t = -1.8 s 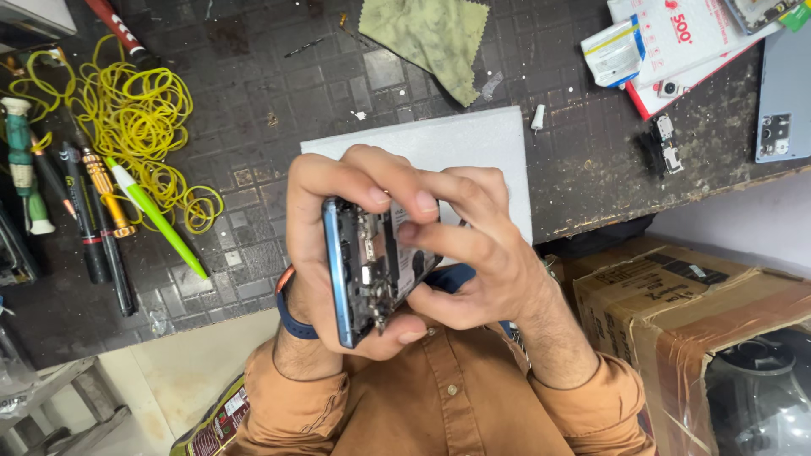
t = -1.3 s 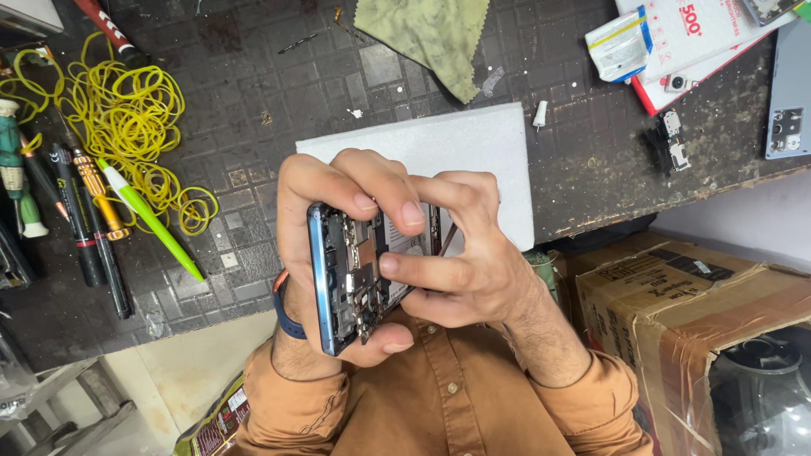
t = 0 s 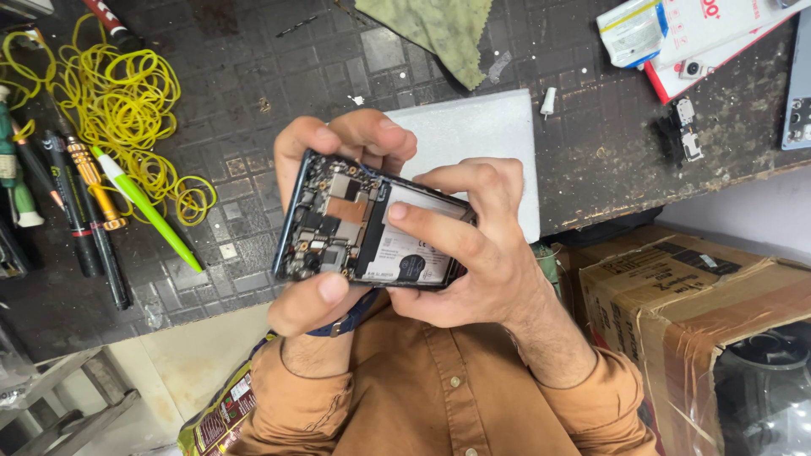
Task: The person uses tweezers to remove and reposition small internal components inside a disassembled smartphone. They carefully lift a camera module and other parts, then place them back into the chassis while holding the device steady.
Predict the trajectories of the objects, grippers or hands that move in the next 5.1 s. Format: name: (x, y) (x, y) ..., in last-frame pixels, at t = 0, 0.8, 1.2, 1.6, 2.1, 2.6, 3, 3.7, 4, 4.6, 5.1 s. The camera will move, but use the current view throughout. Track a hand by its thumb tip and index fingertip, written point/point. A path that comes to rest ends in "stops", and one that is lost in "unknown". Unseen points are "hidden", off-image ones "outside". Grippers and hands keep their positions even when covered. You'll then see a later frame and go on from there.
opened blue smartphone: (376, 228) (373, 246) (376, 247) (382, 248) (397, 247) (403, 243) (396, 225) (394, 221) (399, 219) (406, 227) (395, 242)
metal tweezers: hidden hidden hidden hidden (470, 196) (540, 228) (529, 228) (520, 243) (516, 250) (532, 220) (561, 333)
phone motherboard: (337, 219) (343, 228) (349, 236) (363, 251) (399, 240) (419, 236) (398, 231) (387, 231) (395, 228) (419, 232) (429, 238)
left hand: (338, 280)/(330, 141) (294, 260)/(341, 166) (276, 318)/(334, 164) (375, 325)/(341, 198) (416, 271)/(386, 211) (427, 289)/(409, 227) (407, 291)/(365, 206) (389, 304)/(350, 220) (388, 301)/(345, 207) (414, 291)/(402, 223) (433, 273)/(421, 209)
right hand: (404, 274)/(398, 211) (407, 301)/(380, 224) (409, 294)/(428, 189) (405, 275)/(426, 167) (420, 284)/(433, 169) (448, 308)/(481, 198) (428, 307)/(467, 201) (411, 311)/(454, 209) (419, 295)/(460, 213) (512, 232)/(495, 215) (615, 410)/(612, 352)

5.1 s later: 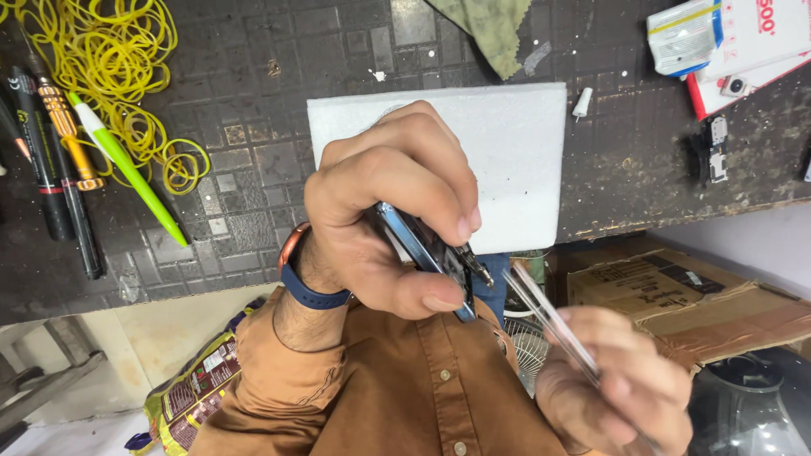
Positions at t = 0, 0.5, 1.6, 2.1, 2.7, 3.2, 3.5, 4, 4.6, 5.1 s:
opened blue smartphone: (427, 257) (433, 259) (436, 264) (441, 265) stops
metal tweezers: (577, 352) (529, 358) (534, 352) (528, 353) (520, 353) (521, 346) (534, 353) (533, 356) (525, 354) (520, 351)
phone motherboard: (466, 256) (473, 257) (480, 263) (485, 260) (487, 263) (487, 261) (491, 257) stops
left hand: (469, 298)/(460, 221) (469, 297)/(459, 219) (475, 303)/(463, 225) (479, 304)/(466, 223) (477, 305)/(466, 228) (477, 307)/(466, 226) (480, 305)/(473, 221) (485, 308)/(474, 224) (485, 301)/(474, 217) (483, 302)/(476, 217)
right hand: (628, 440)/(630, 379) (526, 365)/(581, 394) (522, 397)/(554, 381) (504, 372)/(538, 379) (496, 371)/(532, 391) (495, 360)/(552, 376) (505, 373)/(560, 375) (508, 378)/(555, 372) (502, 366)/(557, 380) (501, 362)/(554, 378)

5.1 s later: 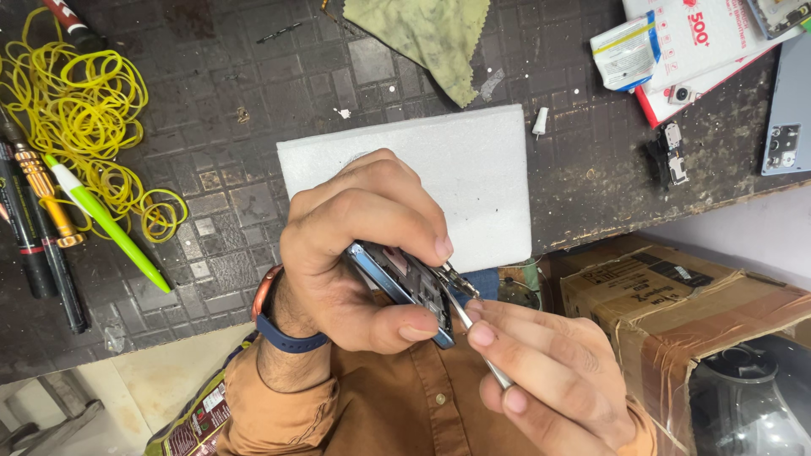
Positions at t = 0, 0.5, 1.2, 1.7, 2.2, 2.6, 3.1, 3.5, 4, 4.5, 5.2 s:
opened blue smartphone: (403, 284) (403, 284) (401, 284) (407, 281) (411, 282) (410, 281) (417, 286) (406, 292) (420, 276) (425, 278) (419, 274)
metal tweezers: (492, 362) (497, 363) (510, 344) (508, 339) (496, 334) (490, 331) (487, 336) (490, 338) (503, 321) (507, 323) (504, 318)
left hand: (441, 319)/(430, 241) (441, 318)/(430, 241) (435, 321)/(424, 242) (432, 325)/(421, 245) (436, 333)/(420, 253) (435, 322)/(412, 257) (444, 315)/(417, 261) (446, 316)/(419, 262) (461, 293)/(432, 253) (460, 287)/(432, 256) (458, 284)/(429, 252)
right hand: (476, 375)/(523, 385) (485, 390)/(532, 385) (508, 335)/(521, 310) (506, 329)/(509, 300) (502, 336)/(501, 301) (497, 347)/(497, 309) (494, 361)/(497, 319) (497, 357)/(499, 315) (505, 334)/(513, 299) (507, 342)/(514, 303) (505, 341)/(513, 300)

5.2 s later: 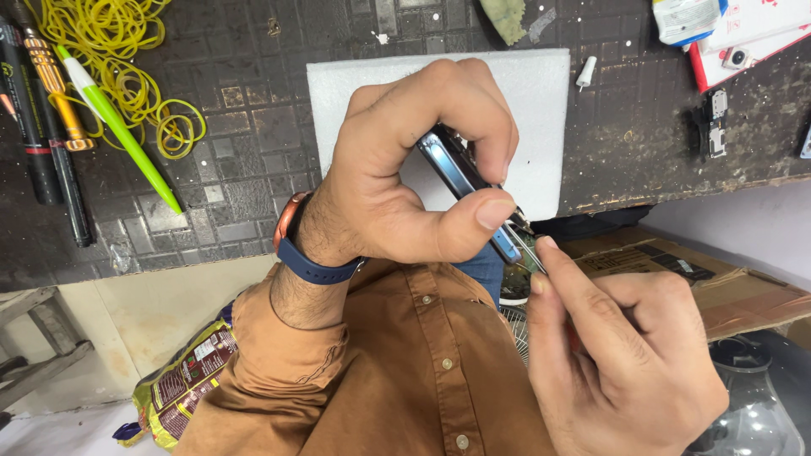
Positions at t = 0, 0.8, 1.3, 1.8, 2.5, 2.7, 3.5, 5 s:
opened blue smartphone: (469, 190) (465, 168) (456, 171) (417, 215) (377, 230) (381, 228) (423, 131) (423, 177)
metal tweezers: (539, 263) (566, 282) (620, 323) (472, 133) hidden hidden hidden (501, 40)
phone motherboard: (497, 190) (489, 167) (478, 170) (441, 226) (343, 265) (339, 247) (388, 81) (430, 121)
left hand: (514, 202)/(483, 167) (512, 184)/(479, 143) (499, 183)/(467, 148) (444, 225)/(421, 191) (323, 284)/(318, 220) (313, 272)/(295, 168) (304, 107)/(438, 33) (381, 93)/(448, 77)
right hand: (536, 289)/(553, 244) (561, 287)/(571, 240) (601, 321)/(628, 285) (449, 239)/(458, 105) (412, 244)/(399, 128) (416, 242)/(413, 128) (401, 202)/(513, 131) (519, 90)/(516, 65)

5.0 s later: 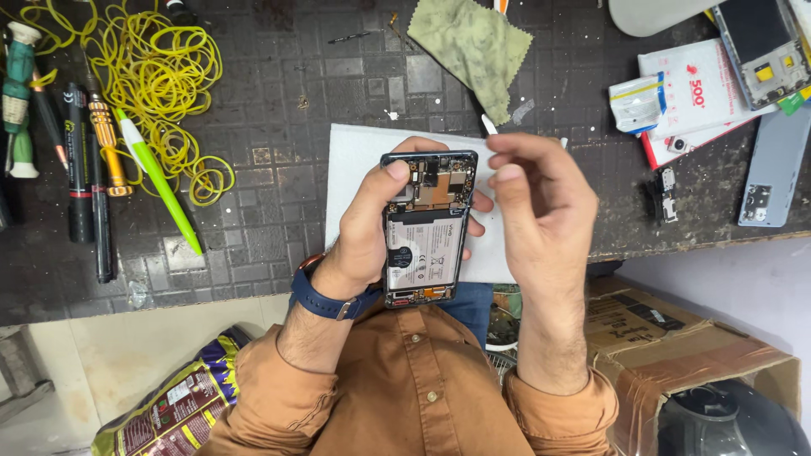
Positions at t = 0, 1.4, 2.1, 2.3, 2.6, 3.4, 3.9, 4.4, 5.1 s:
opened blue smartphone: (426, 228) (431, 232) (434, 231) (434, 230) (436, 233) (441, 235) (434, 231) (436, 235) (431, 228)
left hand: (397, 162)/(448, 151) (412, 162)/(441, 181) (444, 193)/(439, 188) (445, 193)/(437, 190) (448, 195)/(443, 195) (454, 200)/(444, 197) (447, 190)/(438, 190) (444, 192)/(441, 190) (430, 183)/(427, 183)
right hand: (503, 165)/(500, 145) (465, 163)/(459, 157) (468, 162)/(462, 157) (470, 160)/(461, 156) (464, 162)/(461, 157) (458, 168)/(461, 166) (463, 179)/(476, 144) (474, 199)/(444, 166) (473, 203)/(483, 179)

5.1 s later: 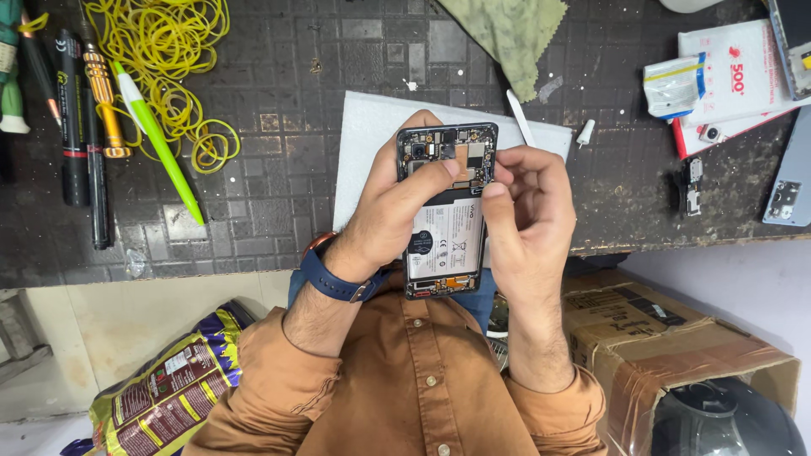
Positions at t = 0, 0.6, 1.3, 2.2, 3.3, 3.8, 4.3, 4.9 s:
opened blue smartphone: (446, 210) (447, 211) (443, 209) (478, 204) (460, 236) (440, 251) (440, 247) (450, 226)
phone motherboard: (450, 156) (451, 155) (444, 152) hidden (452, 194) (434, 212) (437, 212) (432, 190)
left hand: (450, 162)/(446, 162) (458, 166)/(446, 165) (450, 159)/(446, 156) (448, 170)/(459, 84) (386, 208)/(485, 133) (346, 246)/(494, 144) (358, 254)/(483, 147) (385, 217)/(413, 152)
right hand: (492, 186)/(504, 160) (480, 178)/(497, 153) (481, 171)/(498, 148) (476, 267)/(494, 163) (435, 290)/(491, 201) (411, 292)/(482, 233) (408, 299)/(447, 249) (436, 274)/(453, 224)

